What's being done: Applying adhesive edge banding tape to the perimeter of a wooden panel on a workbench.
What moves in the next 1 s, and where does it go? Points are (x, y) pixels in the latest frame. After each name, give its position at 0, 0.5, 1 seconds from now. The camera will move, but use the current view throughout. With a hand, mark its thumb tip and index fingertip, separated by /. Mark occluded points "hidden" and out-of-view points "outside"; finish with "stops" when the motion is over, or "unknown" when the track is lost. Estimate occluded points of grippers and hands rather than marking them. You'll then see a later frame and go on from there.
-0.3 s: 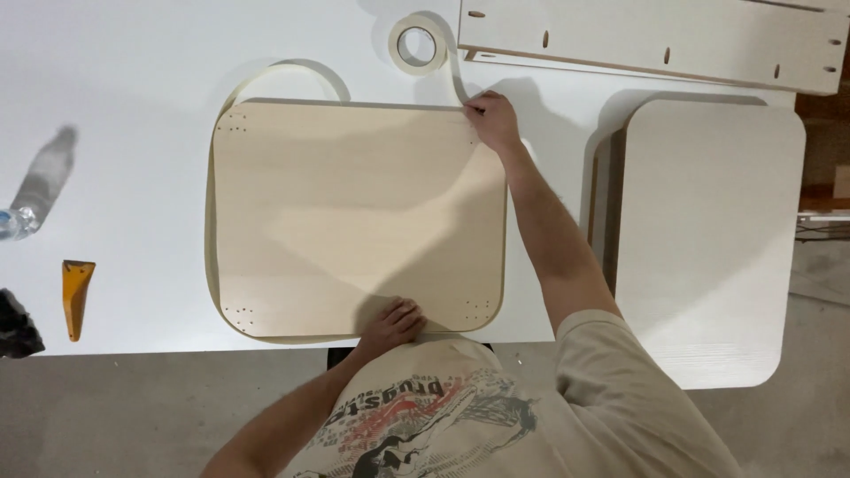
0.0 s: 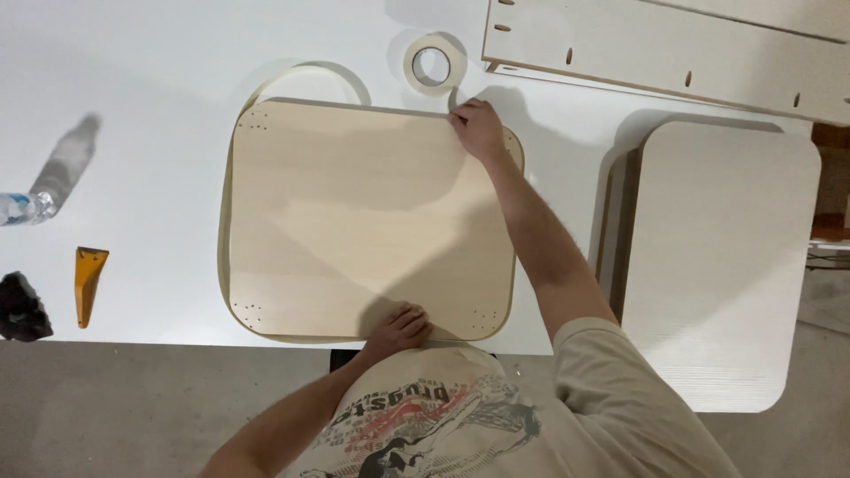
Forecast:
roll of cream edge banding tape with unrolled strip: (434, 65) (416, 61) (415, 62)
right hand: (451, 112)/(450, 112) (431, 103)/(429, 103) (433, 104)/(430, 103)

